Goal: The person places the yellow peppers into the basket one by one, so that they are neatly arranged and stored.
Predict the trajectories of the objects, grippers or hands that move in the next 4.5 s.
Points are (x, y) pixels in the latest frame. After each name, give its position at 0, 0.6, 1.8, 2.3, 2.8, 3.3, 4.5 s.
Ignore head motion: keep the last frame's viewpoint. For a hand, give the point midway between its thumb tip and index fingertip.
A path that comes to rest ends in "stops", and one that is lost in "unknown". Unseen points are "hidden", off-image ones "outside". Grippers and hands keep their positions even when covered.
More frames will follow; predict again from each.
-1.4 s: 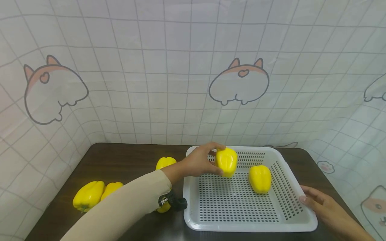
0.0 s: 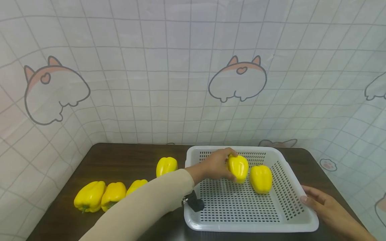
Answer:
yellow bell pepper: (238, 169) (239, 171) (240, 174) (242, 176) stops
left hand: (234, 165) (235, 168) (236, 171) (237, 172) (235, 169) (235, 166) (209, 164)

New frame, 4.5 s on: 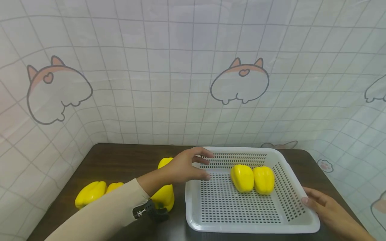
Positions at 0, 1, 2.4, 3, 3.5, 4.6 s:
yellow bell pepper: (165, 163) (165, 163) (168, 170) (170, 169) (169, 168) (167, 159)
left hand: (210, 165) (176, 160) (167, 165) (170, 166) (170, 166) (167, 157)

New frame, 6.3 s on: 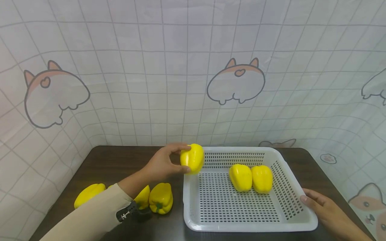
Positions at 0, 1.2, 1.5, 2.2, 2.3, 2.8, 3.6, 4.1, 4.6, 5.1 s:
yellow bell pepper: (192, 159) (212, 164) (215, 165) (218, 165) (218, 165) (220, 164) (219, 171) stops
left hand: (190, 157) (210, 162) (213, 163) (217, 163) (217, 163) (219, 162) (217, 170) stops

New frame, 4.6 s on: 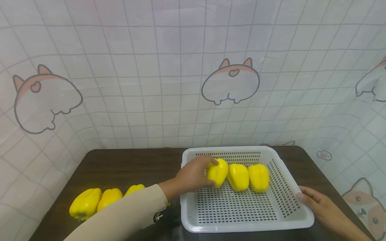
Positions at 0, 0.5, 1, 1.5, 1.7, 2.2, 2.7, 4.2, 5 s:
yellow bell pepper: (217, 172) (215, 172) (217, 174) (219, 175) (220, 175) (221, 178) (220, 178) stops
left hand: (215, 172) (214, 171) (215, 173) (217, 174) (218, 175) (216, 175) (216, 175) (209, 168) (186, 171)

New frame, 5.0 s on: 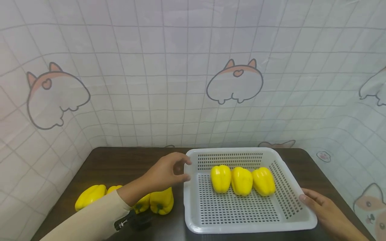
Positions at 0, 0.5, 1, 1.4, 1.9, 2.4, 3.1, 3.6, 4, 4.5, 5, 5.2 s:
yellow bell pepper: (90, 197) (90, 197) (90, 197) (90, 197) (90, 197) (90, 197) (90, 197) (90, 197) (90, 200) (90, 200) (86, 190) (86, 186)
left hand: (190, 169) (172, 171) (153, 172) (131, 173) (114, 176) (100, 179) (96, 188) (96, 190) (95, 191) (94, 195) (89, 186) (89, 183)

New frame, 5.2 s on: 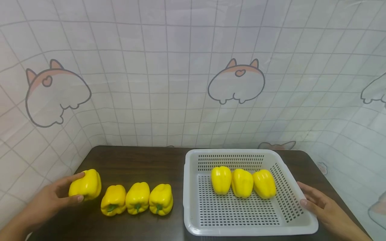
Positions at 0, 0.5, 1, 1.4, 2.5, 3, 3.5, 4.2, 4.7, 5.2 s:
yellow bell pepper: (86, 185) (90, 187) (87, 196) (88, 197) (89, 183) (108, 178) (124, 178) (153, 183) (166, 187) (179, 190)
left hand: (89, 181) (92, 183) (91, 190) (93, 187) (91, 174) (107, 171) (124, 171) (153, 178) (166, 180) (179, 183)

